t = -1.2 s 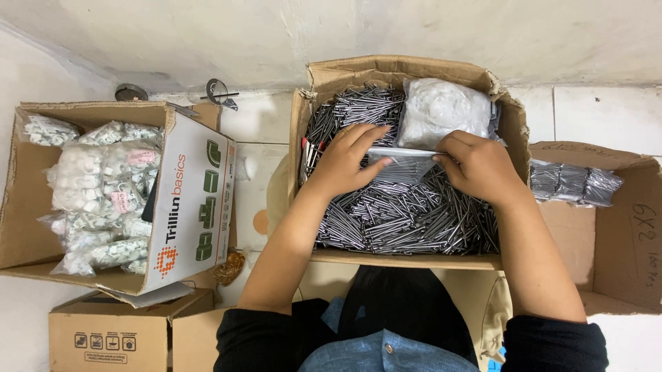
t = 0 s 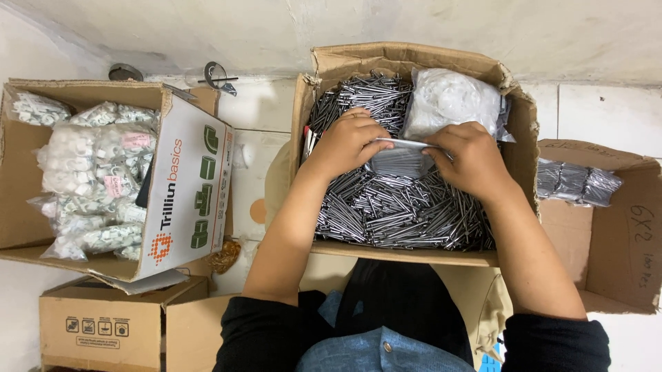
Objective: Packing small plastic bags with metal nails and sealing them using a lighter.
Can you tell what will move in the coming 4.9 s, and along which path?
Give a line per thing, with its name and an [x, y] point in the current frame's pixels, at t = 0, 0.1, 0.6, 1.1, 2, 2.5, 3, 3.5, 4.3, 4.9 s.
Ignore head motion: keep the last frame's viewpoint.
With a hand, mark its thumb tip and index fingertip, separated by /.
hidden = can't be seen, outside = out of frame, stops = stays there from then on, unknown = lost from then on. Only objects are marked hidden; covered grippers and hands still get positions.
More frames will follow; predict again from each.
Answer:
small clear plastic bag of nails: [400, 159] [400, 158] [400, 162] [403, 163] [405, 174] [397, 166] [407, 163] [404, 160] stops
metal stapler with red tip: [308, 143] [308, 143] [308, 143] [308, 143] [301, 148] [308, 137] [426, 88] [448, 120] [442, 137] [424, 147]
left hand: [391, 144]/[388, 141] [391, 143]/[389, 140] [396, 147]/[395, 142] [393, 149]/[395, 147] [392, 177]/[379, 188] [387, 172]/[374, 183] [391, 158]/[393, 151] [394, 149]/[393, 145] stops
right hand: [429, 149]/[426, 143] [427, 148]/[423, 142] [425, 150]/[420, 144] [423, 150]/[418, 146] [313, 143]/[302, 139] [322, 137]/[310, 126] [436, 90]/[425, 73] [452, 123]/[447, 101] [429, 157]/[455, 95] [418, 159]/[432, 108]

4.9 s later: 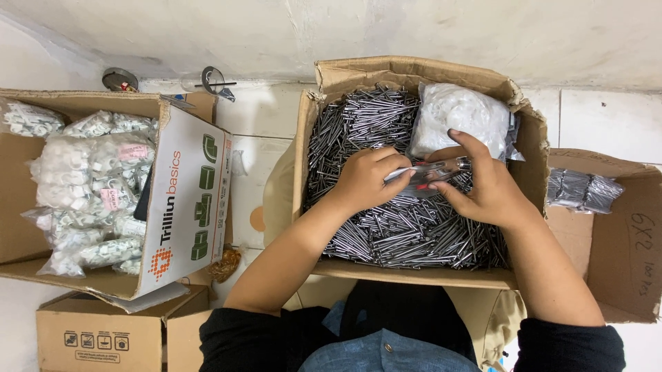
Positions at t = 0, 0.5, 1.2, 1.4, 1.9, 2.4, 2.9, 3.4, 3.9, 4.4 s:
metal stapler with red tip: [441, 173] [443, 163] [450, 170] [442, 175] [441, 168] [438, 163] [439, 165] [442, 165] [439, 162] [493, 129]
left hand: [408, 169]/[408, 167] [409, 167]/[409, 166] [414, 169]/[412, 164] [412, 169]/[413, 164] [411, 170]/[412, 162] [409, 166]/[411, 162] [418, 199]/[409, 154] [424, 186]/[416, 171] [424, 186]/[412, 173] [418, 171]/[412, 150]
right hand: [433, 183]/[450, 134] [435, 177]/[443, 147] [445, 187]/[456, 154] [428, 187]/[441, 164] [433, 179]/[442, 154] [428, 174]/[439, 158] [428, 172]/[438, 161] [436, 173]/[435, 159] [427, 175]/[437, 170] [479, 135]/[494, 118]

